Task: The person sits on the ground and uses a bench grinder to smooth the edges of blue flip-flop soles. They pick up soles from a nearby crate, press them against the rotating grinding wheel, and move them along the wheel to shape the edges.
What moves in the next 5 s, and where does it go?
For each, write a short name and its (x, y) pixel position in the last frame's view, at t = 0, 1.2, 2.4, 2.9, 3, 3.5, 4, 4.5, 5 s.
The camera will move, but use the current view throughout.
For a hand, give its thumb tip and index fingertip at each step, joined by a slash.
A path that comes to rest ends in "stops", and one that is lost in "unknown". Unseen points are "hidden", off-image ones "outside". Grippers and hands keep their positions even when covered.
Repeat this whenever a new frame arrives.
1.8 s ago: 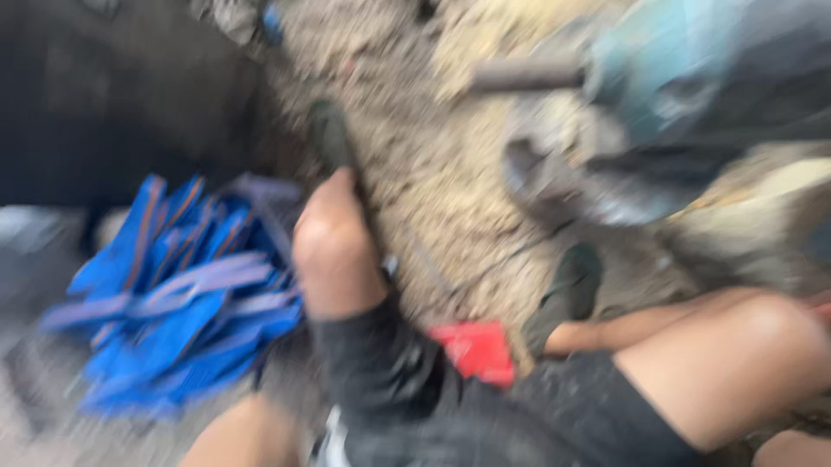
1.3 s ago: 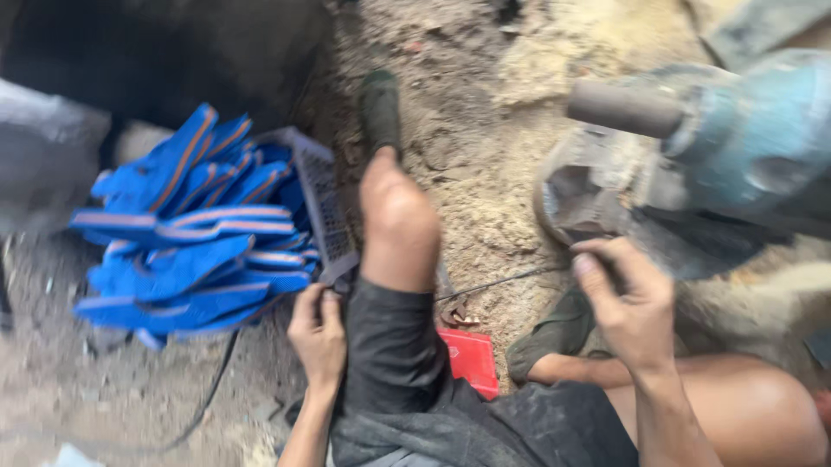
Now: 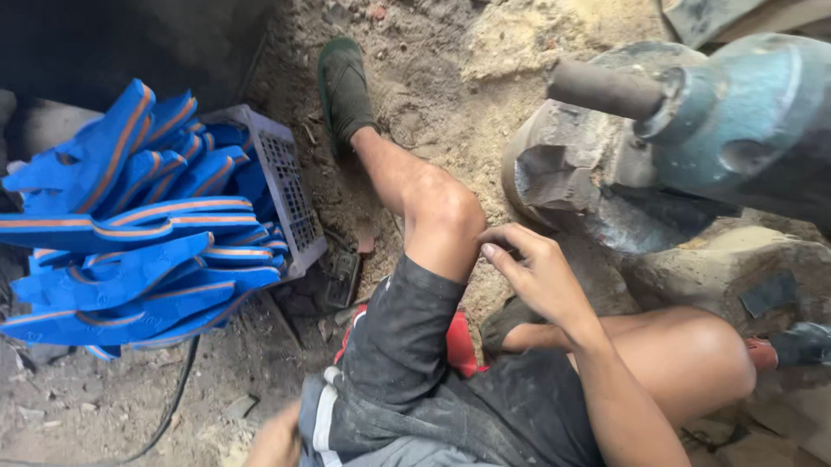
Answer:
blue foam sole piece with orange stripe: (91, 156) (91, 156) (91, 156) (115, 122) (109, 119) (277, 103) (452, 168) (500, 198) (476, 190)
left hand: (301, 392)/(298, 366) (419, 316)/(435, 298) (309, 436)/(317, 420) (152, 116)/(97, 84) (146, 124)/(91, 99) (222, 71)/(313, 88) (436, 118)/(449, 127) (557, 368)/(575, 304) outside
right hand: (486, 252)/(483, 239) (493, 243)/(497, 227) (463, 254)/(455, 256) (536, 208)/(526, 196) (598, 205)/(596, 192) (638, 209)/(677, 167) (636, 201)/(665, 173) (499, 252)/(500, 233) (478, 246)/(475, 216)

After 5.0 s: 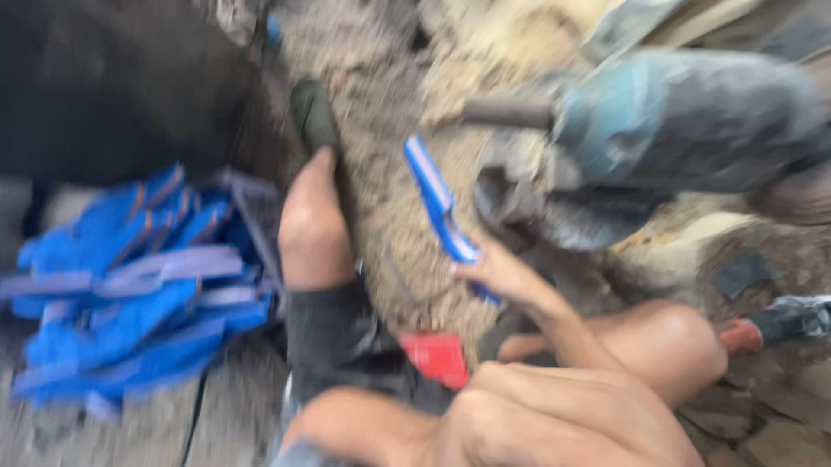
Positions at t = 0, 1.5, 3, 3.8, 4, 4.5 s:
blue foam sole piece with orange stripe: (443, 218) (463, 181) (515, 65) (514, 77) (516, 88) (527, 101)
left hand: outside/(682, 432) (518, 314)/(518, 303) (487, 107)/(490, 108) (493, 115)/(494, 112) (491, 132)/(494, 125) (504, 136)/(519, 139)
right hand: (450, 268)/(447, 241) (454, 241)/(455, 214) (477, 147)/(485, 133) (479, 153)/(480, 144) (479, 165)/(482, 167) (485, 175)/(493, 160)

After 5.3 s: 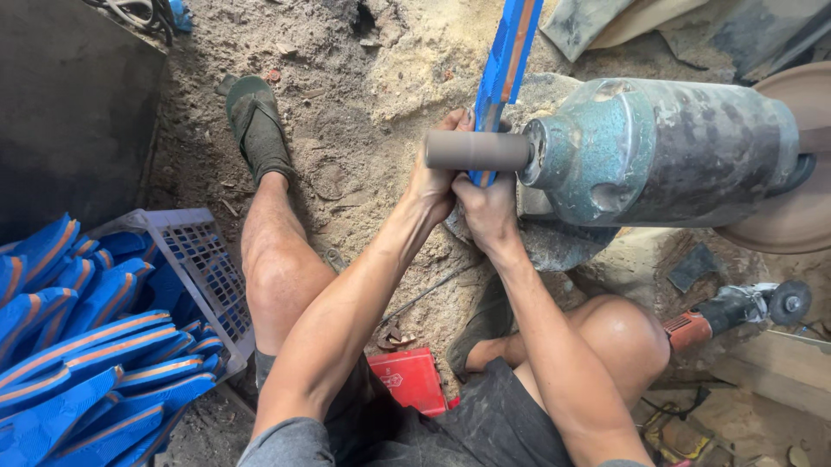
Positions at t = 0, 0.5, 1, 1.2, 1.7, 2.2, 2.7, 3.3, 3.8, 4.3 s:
blue foam sole piece with orange stripe: (493, 101) (487, 113) (485, 104) (486, 108) (482, 115) (408, 131) (344, 199) (479, 129) (481, 118) (480, 117)
left hand: (468, 115)/(485, 117) (464, 152)/(474, 158) (460, 118)/(468, 113) (465, 107)/(474, 109) (439, 124)/(468, 139) (387, 159)/(387, 143) (321, 153)/(338, 186) (466, 139)/(473, 137) (459, 117)/(480, 117) (449, 122)/(459, 131)
right hand: (459, 180)/(466, 158) (454, 208)/(459, 205) (452, 184)/(455, 171) (453, 177)/(456, 162) (451, 194)/(454, 183) (435, 197)/(446, 167) (405, 233)/(398, 200) (447, 191)/(452, 189) (450, 180)/(449, 179) (447, 188)/(449, 184)

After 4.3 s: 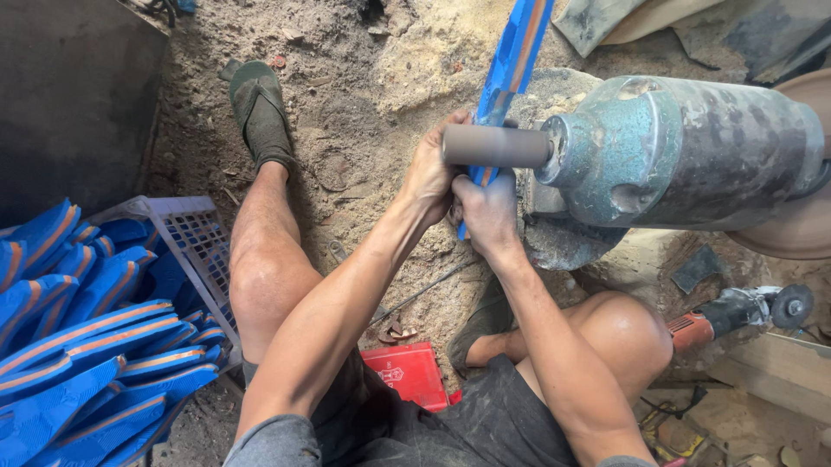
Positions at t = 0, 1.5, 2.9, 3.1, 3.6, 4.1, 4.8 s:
blue foam sole piece with orange stripe: (495, 110) (486, 149) (478, 149) (480, 140) (476, 184) (475, 197) (474, 214)
left hand: (462, 114)/(472, 125) (467, 155)/(475, 159) (465, 83)/(482, 86) (465, 78)/(482, 73) (470, 145)/(476, 139) (463, 166)/(478, 150) (462, 207)/(480, 184)
right hand: (458, 182)/(460, 179) (456, 212)/(458, 212) (453, 200)/(457, 200) (452, 194)/(456, 191) (450, 238)/(456, 246) (445, 255)/(451, 260) (443, 268)/(446, 272)

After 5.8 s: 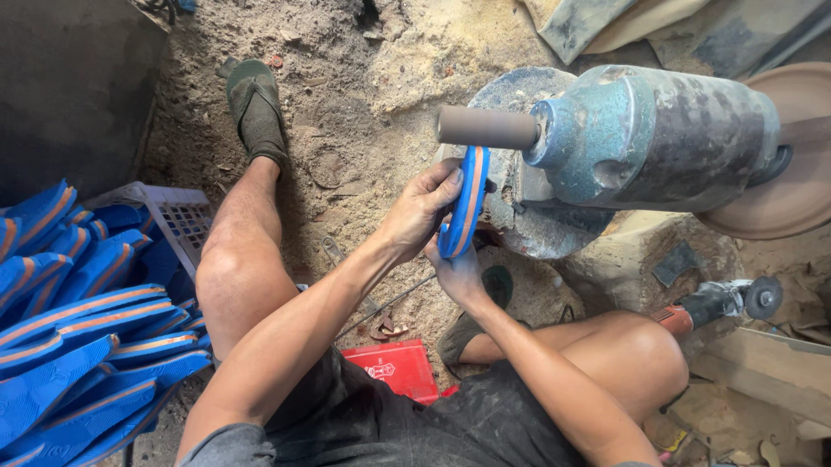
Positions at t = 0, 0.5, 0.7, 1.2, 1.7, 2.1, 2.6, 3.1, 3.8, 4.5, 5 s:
blue foam sole piece with orange stripe: (469, 202) (466, 203) (467, 204) (472, 203) (464, 204) (467, 160) (470, 127) (465, 174) (466, 205) (458, 213) (439, 205)
left hand: (457, 174)/(478, 167) (454, 173)/(472, 165) (456, 175)/(474, 168) (463, 174)/(481, 166) (454, 143)/(474, 150) (451, 89)/(470, 102) (452, 50)/(461, 54) (462, 123)/(467, 133) (456, 167)/(477, 159) (422, 193)/(415, 169) (449, 277)/(454, 271)
right hand: (425, 241)/(435, 242) (423, 245)/(432, 249) (423, 244)/(432, 249) (426, 247)/(435, 253) (431, 252)/(437, 263) (442, 216)/(446, 226) (443, 185)/(447, 187) (437, 235)/(441, 241) (430, 256)/(432, 262) (463, 278)/(449, 266) (484, 220)/(450, 222)

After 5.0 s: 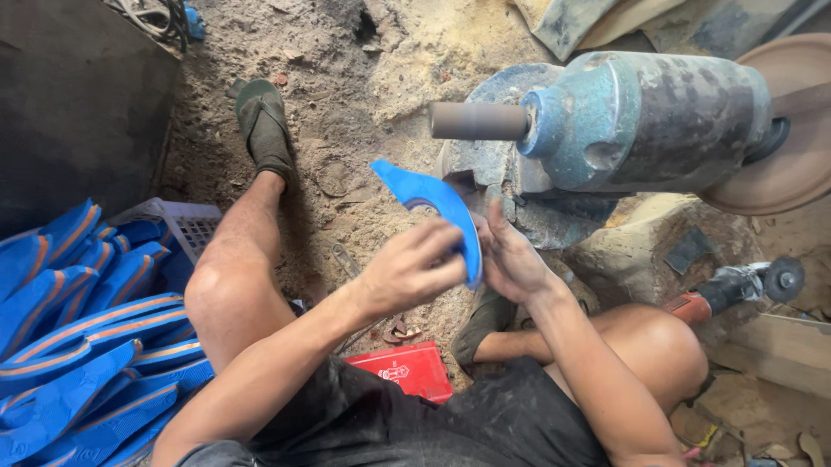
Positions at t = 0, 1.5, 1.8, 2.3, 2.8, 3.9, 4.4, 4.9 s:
blue foam sole piece with orange stripe: (439, 201) (471, 203) (469, 206) (470, 149) (472, 148) (479, 226) (468, 206) (468, 164)
left hand: (452, 270)/(456, 263) (462, 169)/(477, 162) (461, 166)/(477, 162) (454, 85)/(474, 95) (457, 90)/(475, 98) (466, 195)/(490, 190) (457, 169)/(474, 157) (455, 104)/(467, 102)
right hand: (485, 214)/(453, 219) (442, 258)/(437, 254) (442, 261)/(438, 259) (445, 204)/(452, 203) (446, 209)/(455, 209) (442, 273)/(444, 268) (441, 258)/(440, 257) (442, 220)/(449, 221)

